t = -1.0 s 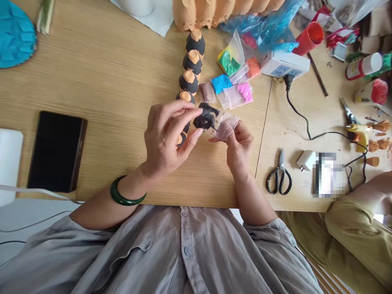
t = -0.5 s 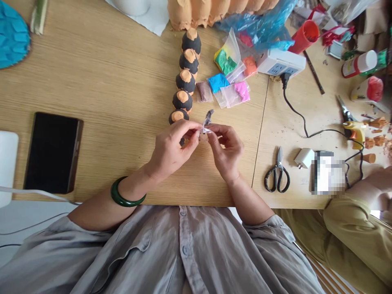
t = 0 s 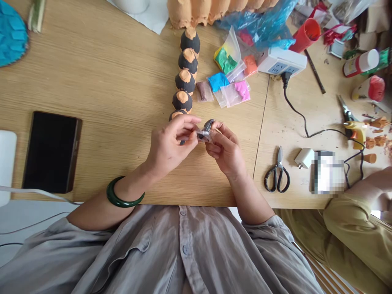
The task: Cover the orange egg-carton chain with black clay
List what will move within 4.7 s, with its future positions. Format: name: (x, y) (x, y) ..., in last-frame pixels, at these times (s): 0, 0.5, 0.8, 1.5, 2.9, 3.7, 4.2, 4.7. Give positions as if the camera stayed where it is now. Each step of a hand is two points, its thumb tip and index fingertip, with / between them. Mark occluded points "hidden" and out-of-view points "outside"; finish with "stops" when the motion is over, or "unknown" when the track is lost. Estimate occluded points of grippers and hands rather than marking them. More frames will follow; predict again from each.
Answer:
small clear plastic bag of black clay: (205, 131) (201, 131) (203, 136) (203, 135) (199, 125) (198, 126) (197, 126) (196, 122)
small piece of black clay: hidden hidden hidden hidden (208, 127) (210, 130) (206, 131) (213, 138)
left hand: (197, 135)/(199, 122) (198, 130)/(183, 121) (201, 132)/(189, 126) (206, 134)/(204, 121) (198, 126)/(196, 117) (197, 124)/(195, 118) (197, 125)/(195, 120) (196, 121)/(193, 117)
right hand: (207, 129)/(213, 129) (205, 128)/(212, 131) (204, 132)/(210, 133) (206, 134)/(213, 128) (203, 132)/(206, 127) (214, 130)/(209, 129) (206, 136)/(201, 128) (214, 134)/(209, 135)

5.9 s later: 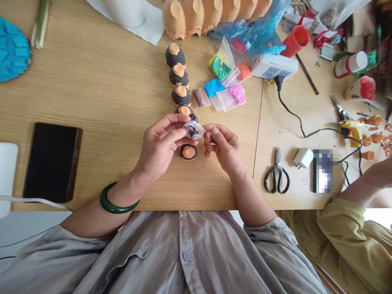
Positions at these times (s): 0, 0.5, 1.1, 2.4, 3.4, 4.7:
small clear plastic bag of black clay: (194, 129) (199, 134) (197, 137) (201, 133) (195, 135) (186, 147)
left hand: (189, 128)/(187, 120) (196, 135)/(193, 112) (195, 135)/(200, 123) (196, 133)/(194, 124) (192, 129)/(191, 134) unknown
right hand: (210, 126)/(203, 129) (208, 130)/(205, 136) (208, 131)/(203, 137) (221, 122)/(219, 137) (214, 125)/(209, 133) (199, 137)/(202, 149)

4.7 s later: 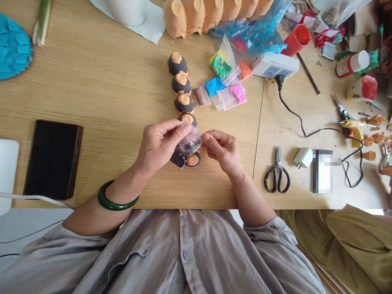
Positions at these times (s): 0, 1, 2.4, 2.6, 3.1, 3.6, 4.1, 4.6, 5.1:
small clear plastic bag of black clay: (187, 145) (185, 142) (187, 153) (187, 151) (194, 138) (217, 62) (212, 64) stops
small piece of black clay: hidden hidden hidden hidden hidden hidden (209, 128) (173, 104) (197, 126)
right hand: (199, 134)/(203, 147) (215, 116)/(200, 139) (194, 138)/(201, 156) (195, 137)/(202, 156) (205, 129)/(209, 143) (229, 45)/(233, 70) (241, 93)/(205, 93) (246, 103)/(205, 94) (204, 139)/(202, 120)

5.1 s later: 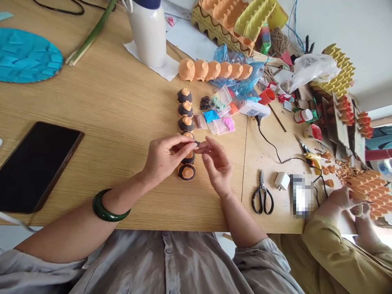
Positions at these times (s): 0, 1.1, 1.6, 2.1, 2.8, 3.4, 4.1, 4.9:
small piece of black clay: (197, 144) (211, 146) (211, 142) (198, 139) (242, 160) hidden hidden hidden
left hand: (195, 143)/(195, 143) (191, 140)/(194, 136) (192, 145)/(199, 143) (187, 141)/(194, 143) (191, 146)/(198, 145) (198, 148)/(203, 146) (202, 154)/(209, 143) (180, 123)/(186, 128)
right hand: (203, 155)/(203, 139) (212, 143)/(207, 146) (212, 140)/(212, 141) (200, 137)/(196, 140) (242, 160)/(240, 160) (201, 145)/(198, 156) (204, 149)/(199, 160) (207, 139)/(191, 143)

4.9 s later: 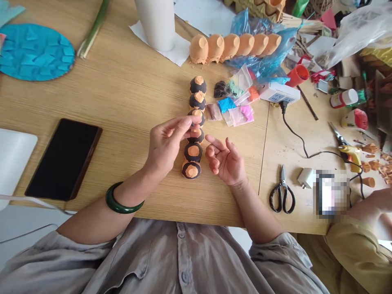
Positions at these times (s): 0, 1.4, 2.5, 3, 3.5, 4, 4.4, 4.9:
small piece of black clay: hidden hidden hidden hidden (215, 147) (215, 146) (209, 141) (208, 139)
left hand: (192, 116)/(200, 121) (178, 123)/(179, 125) (177, 123)/(178, 122) (201, 124)/(196, 120) (216, 142)/(214, 138) (216, 147)/(216, 147) (211, 137)/(209, 137) (208, 137)/(209, 137)
right hand: (223, 132)/(204, 138) (235, 128)/(217, 136) (235, 132)/(217, 137) (220, 145)/(214, 139) (215, 152)/(213, 150) (221, 147)/(213, 153) (229, 135)/(204, 148) (235, 128)/(202, 139)

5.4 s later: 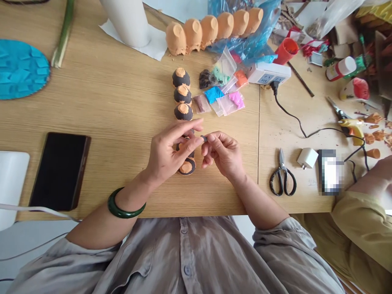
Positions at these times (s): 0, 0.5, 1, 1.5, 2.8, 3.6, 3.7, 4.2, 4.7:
small piece of black clay: (204, 139) (202, 139) (202, 139) (201, 141) (201, 141) (202, 130) (202, 131) (198, 138) (201, 141)
left hand: (205, 138)/(207, 130) (205, 140)/(207, 137) (200, 139)/(207, 139) (203, 142)/(208, 137) (201, 141)/(206, 140) (173, 109)/(170, 103) (185, 117)/(182, 113) (209, 141)/(199, 140) (203, 141)/(200, 143)
right hand: (209, 133)/(205, 145) (207, 134)/(204, 147) (206, 134)/(202, 149) (205, 136)/(202, 145) (200, 136)/(201, 145) (204, 133)/(206, 134) (204, 134)/(206, 135) (199, 143)/(202, 140) (200, 146)/(199, 142)

